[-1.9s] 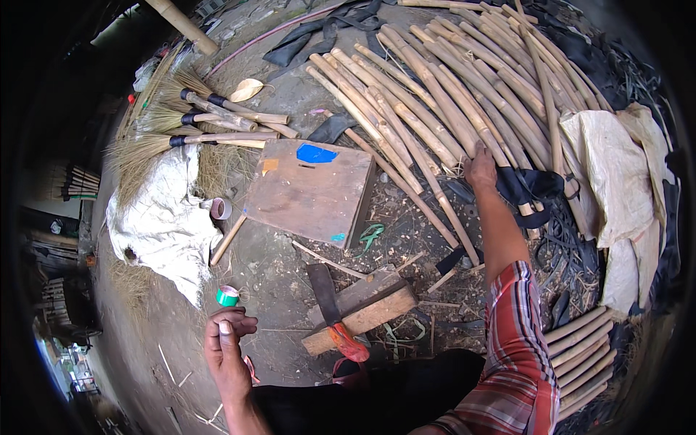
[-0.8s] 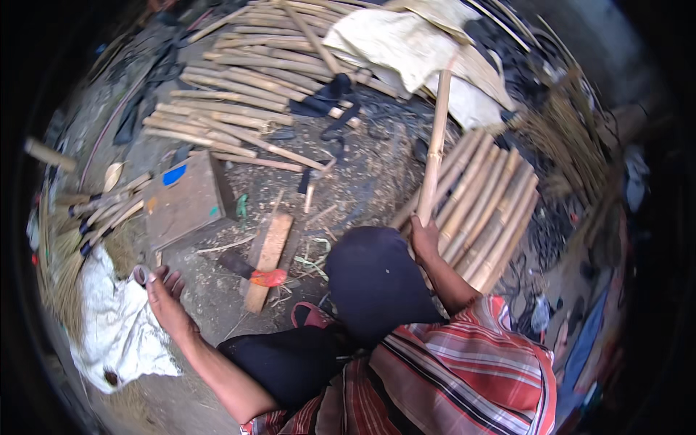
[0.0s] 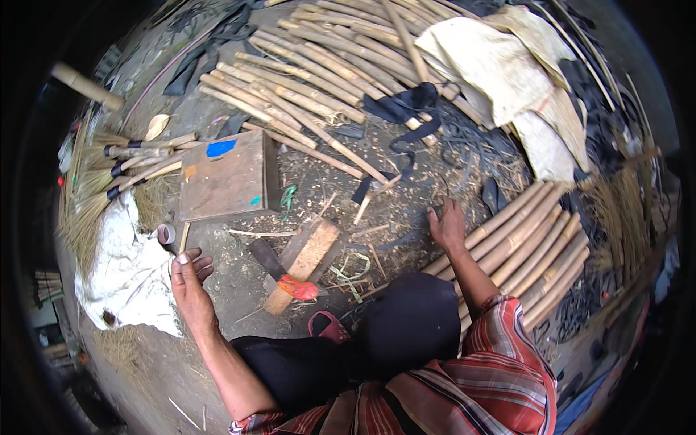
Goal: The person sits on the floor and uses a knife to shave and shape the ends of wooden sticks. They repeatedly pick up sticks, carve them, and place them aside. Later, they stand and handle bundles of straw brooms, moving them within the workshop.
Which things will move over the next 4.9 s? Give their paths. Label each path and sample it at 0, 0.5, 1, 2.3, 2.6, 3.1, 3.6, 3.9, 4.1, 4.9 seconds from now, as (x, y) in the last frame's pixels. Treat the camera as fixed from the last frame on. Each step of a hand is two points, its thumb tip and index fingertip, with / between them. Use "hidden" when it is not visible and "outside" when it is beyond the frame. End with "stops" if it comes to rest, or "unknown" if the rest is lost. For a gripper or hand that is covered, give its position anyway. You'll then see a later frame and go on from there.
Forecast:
bamboo stick: (315, 83) (315, 83) (327, 133) hidden hidden hidden hidden hidden hidden hidden
thick bamboo stick: (287, 94) (287, 94) (287, 94) (287, 94) (287, 94) (278, 96) (235, 200) (215, 270) (234, 277) (524, 290)
left hand: (182, 257)/(196, 253) (199, 261)/(210, 260) (201, 257)/(212, 255) (180, 269)/(190, 259) (199, 267)/(210, 264) (213, 267)/(220, 267) (281, 284)/(257, 252) (181, 293)/(179, 277) (149, 328)/(158, 306) (157, 288)/(153, 276)
right hand: (432, 213)/(445, 198) (358, 130)/(364, 111) (382, 186)/(375, 188) (431, 243)/(452, 224) (357, 162)/(362, 148) (325, 130)/(337, 120) (292, 231)/(292, 239) (334, 229)/(330, 190) (386, 205)/(387, 152) (503, 263)/(505, 270)

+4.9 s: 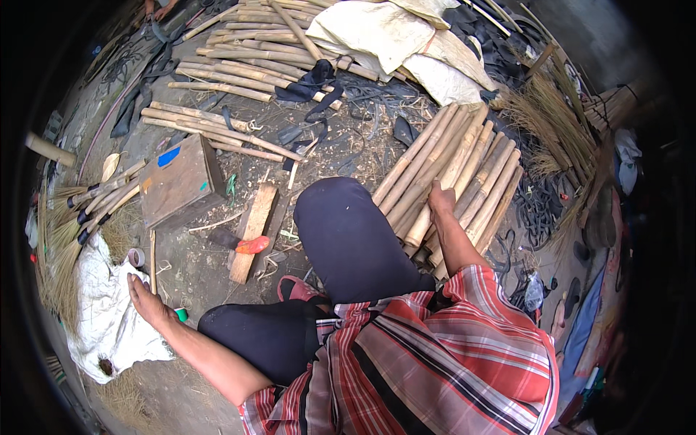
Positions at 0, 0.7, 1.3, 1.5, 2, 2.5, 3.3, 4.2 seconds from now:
bamboo stick: (201, 114) (201, 114) (201, 111) (224, 104) (294, 126) (460, 112) hidden hidden
left hand: (133, 277)/(128, 274) (156, 263)/(152, 262) (170, 257)/(166, 257) (171, 245)/(167, 244) (171, 246)/(168, 241) (170, 235)/(168, 229) (189, 232)/(185, 227) (189, 234)/(181, 226)
right hand: (433, 179)/(440, 188) (275, 136)/(278, 132) (248, 125)/(256, 119) (287, 110)/(283, 121) (348, 178)/(353, 179) (431, 167)/(433, 170) (317, 150)/(320, 138) (234, 149)/(240, 140)

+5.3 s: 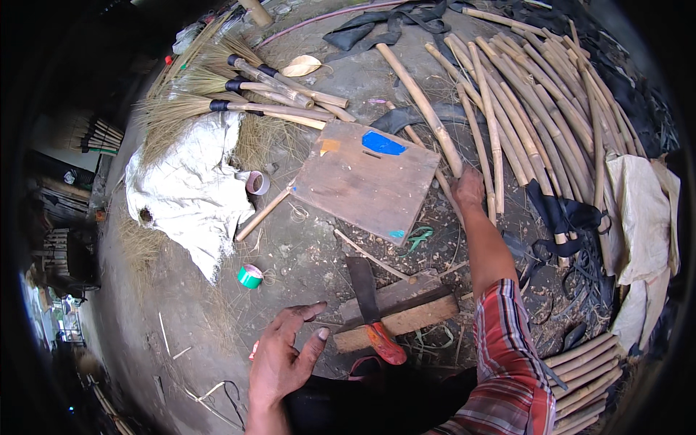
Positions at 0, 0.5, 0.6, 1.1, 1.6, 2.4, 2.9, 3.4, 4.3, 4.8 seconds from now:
thick bamboo stick: (425, 108) (484, 214) (488, 272) (562, 325) (615, 390) outside outside hidden hidden hidden
knife with red handle: (373, 321) (373, 321) (373, 321) (373, 321) (373, 321) (373, 321) (373, 321) (373, 320) (499, 210) (498, 210)
left hand: (326, 333)/(320, 309) (341, 318)/(338, 294) (344, 320)/(343, 295) (329, 297)/(330, 279) (342, 297)/(344, 275) (330, 287)/(335, 264) (300, 332)/(306, 313) (299, 398)/(293, 383) (324, 377)/(321, 358) (358, 409)/(346, 373)
right hand: (453, 179)/(464, 168) (519, 303)/(501, 300) (499, 344)/(484, 342) (503, 377)/(507, 370) (531, 420)/(544, 416) outside (555, 389)/(558, 381) (372, 341)/(395, 318) (509, 230)/(505, 233) (478, 408)/(472, 410)

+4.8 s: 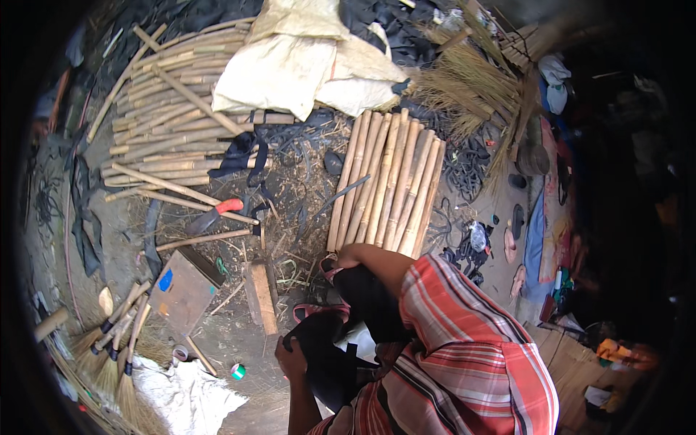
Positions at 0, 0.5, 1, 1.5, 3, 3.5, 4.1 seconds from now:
left hand: (295, 339)/(278, 338) (354, 374)/(333, 373) (349, 414)/(338, 408) (285, 414)/(286, 407) (66, 365)/(72, 363) (43, 314)/(47, 313) unknown
right hand: (328, 267)/(338, 265) (426, 256)/(429, 259) (335, 211)/(335, 207) (271, 256)/(281, 250) (45, 209)/(50, 213) (36, 201)/(40, 203) unknown

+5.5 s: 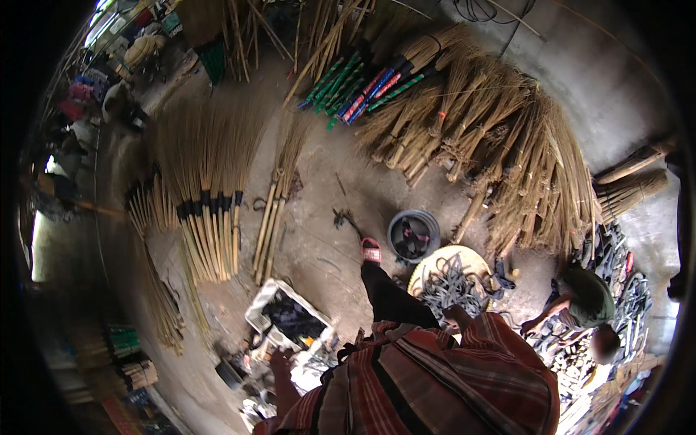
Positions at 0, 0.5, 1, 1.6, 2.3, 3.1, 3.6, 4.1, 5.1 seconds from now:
straw bundle with red tie: (449, 96) (449, 96) (449, 96) (448, 93) (400, 45) (348, 37) (397, 37) (398, 55) (401, 59)
straw bundle: hidden hidden hidden hidden (441, 87) (441, 92) (431, 77) (375, 69) (374, 70)
straw bundle: hidden hidden hidden hidden hidden hidden hidden (476, 110) (370, 63)
left hand: (280, 349)/(282, 345) (263, 281)/(269, 285) (247, 175)/(248, 180) (316, 154)/(313, 163) (390, 89)/(384, 91) (338, 90)/(333, 91) (369, 63)/(366, 62) (371, 88)/(368, 88) (385, 82)/(379, 92)
right hand: (442, 317)/(443, 320) (403, 179)/(403, 185) (414, 153)/(420, 161) (436, 134)/(447, 137) (421, 94)/(423, 98) (445, 88)/(449, 97) (400, 76)/(395, 72) (454, 122)/(467, 128) (424, 109)/(430, 113)

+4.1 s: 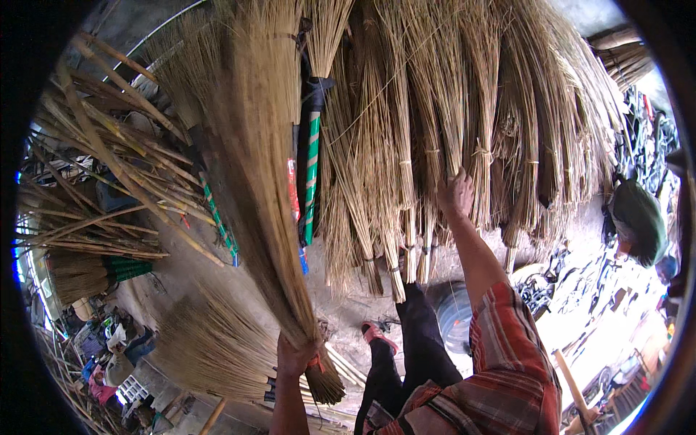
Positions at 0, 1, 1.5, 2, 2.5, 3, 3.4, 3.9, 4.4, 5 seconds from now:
straw bundle with red tie: (277, 261) (283, 243) (277, 236) (284, 255) (298, 266) (305, 263) (301, 260) (300, 266) (276, 290) (223, 348)
straw bundle: (266, 256) (267, 258) (264, 251) (271, 257) (283, 265) (286, 270) (282, 265) (282, 268) (269, 279) (236, 338)
straw bundle: (452, 114) (250, 258) (238, 262) (248, 254) (261, 252) (264, 256) (259, 252) (259, 255) (246, 272) (233, 340)
straw bundle: (424, 98) (424, 98) (428, 98) (292, 191) (271, 236) (282, 237) (276, 236) (276, 240) (251, 271) (230, 346)
thick straw bundle: (486, 98) (486, 98) (486, 98) (486, 98) (486, 98) (483, 109) (487, 107) (487, 108) (371, 175) (220, 399)
left hand: (317, 340)/(307, 325) (308, 284)/(311, 276) (316, 299)/(302, 286) (315, 294)/(310, 278) (304, 297)/(314, 283) (304, 300)/(308, 290) (302, 300)/(308, 289) (301, 301)/(306, 291) (301, 315)/(303, 297) (273, 338)/(287, 332)
right hand: (437, 178)/(460, 168) (389, 227)/(399, 214) (433, 173)/(452, 165) (379, 294)/(385, 264) (415, 243)/(414, 229) (457, 170)/(484, 168) (465, 170)/(470, 170) (469, 174)/(474, 168) (422, 293)/(435, 268) (330, 401)/(320, 384)

